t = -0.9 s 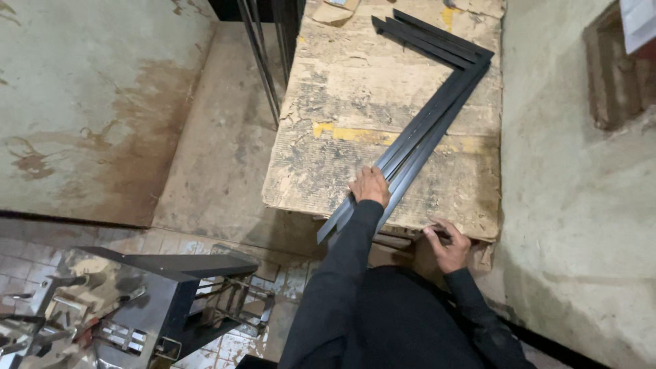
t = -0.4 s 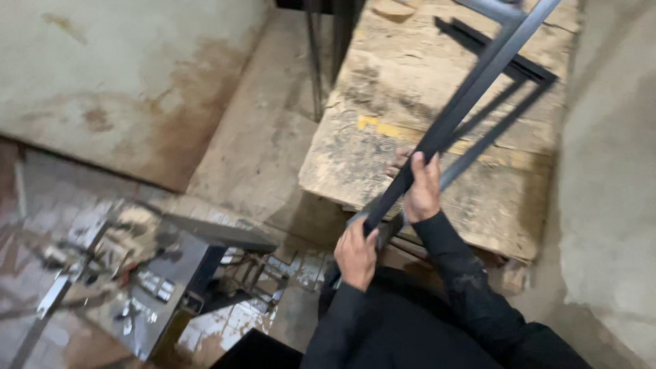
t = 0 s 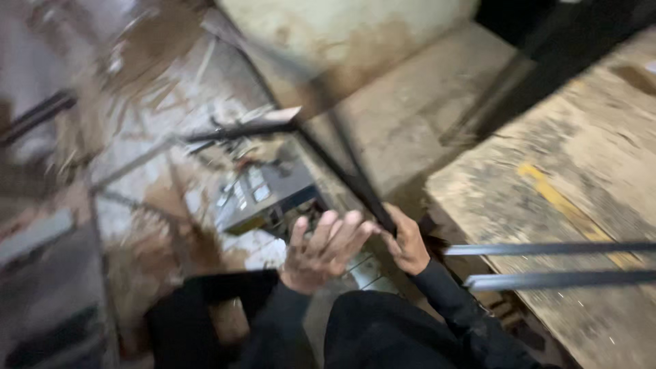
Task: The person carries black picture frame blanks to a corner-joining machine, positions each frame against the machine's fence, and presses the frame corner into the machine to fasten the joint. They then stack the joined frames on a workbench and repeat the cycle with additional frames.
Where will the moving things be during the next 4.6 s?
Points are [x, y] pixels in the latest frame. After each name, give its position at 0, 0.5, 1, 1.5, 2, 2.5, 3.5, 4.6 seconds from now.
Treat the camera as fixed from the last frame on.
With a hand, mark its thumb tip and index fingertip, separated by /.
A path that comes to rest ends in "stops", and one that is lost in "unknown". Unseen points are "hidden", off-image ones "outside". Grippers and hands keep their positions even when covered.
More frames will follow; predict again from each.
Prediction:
black L-shaped frame half: [334, 121] [165, 278] [194, 321] [203, 267] [208, 257] [224, 235] [213, 291] [327, 275]
black L-shaped frame half: [318, 149] [244, 236] [301, 194] [319, 257] [317, 245] [322, 240] [317, 256] [216, 256]
left hand: [351, 235]/[361, 217] [241, 288]/[239, 267] outside/[130, 359] [192, 292]/[185, 278] [205, 267]/[197, 256] [225, 242]/[217, 228] outside [216, 268]/[206, 251]
right hand: [378, 226]/[378, 208] [315, 262]/[306, 243] [311, 191]/[311, 179] [318, 200]/[325, 193] [311, 179]/[317, 176] [313, 184]/[318, 180] [305, 185]/[317, 168] [326, 211]/[335, 197]

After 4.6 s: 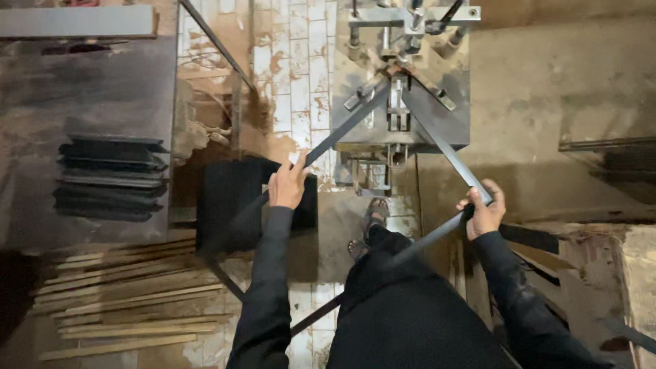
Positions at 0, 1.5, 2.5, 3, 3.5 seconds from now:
black L-shaped frame half: [425, 241] [432, 220] [332, 210] [285, 207] hidden
black L-shaped frame half: [316, 154] [324, 147] [300, 238] [267, 199] hidden
left hand: [310, 167]/[308, 143] [322, 155]/[321, 135] [286, 259]/[282, 249] [267, 213]/[259, 209] [287, 207]/[279, 199]
right hand: [471, 177]/[486, 165] [469, 138]/[468, 136] [370, 200]/[375, 174] [478, 244]/[496, 231] [506, 277]/[523, 261]

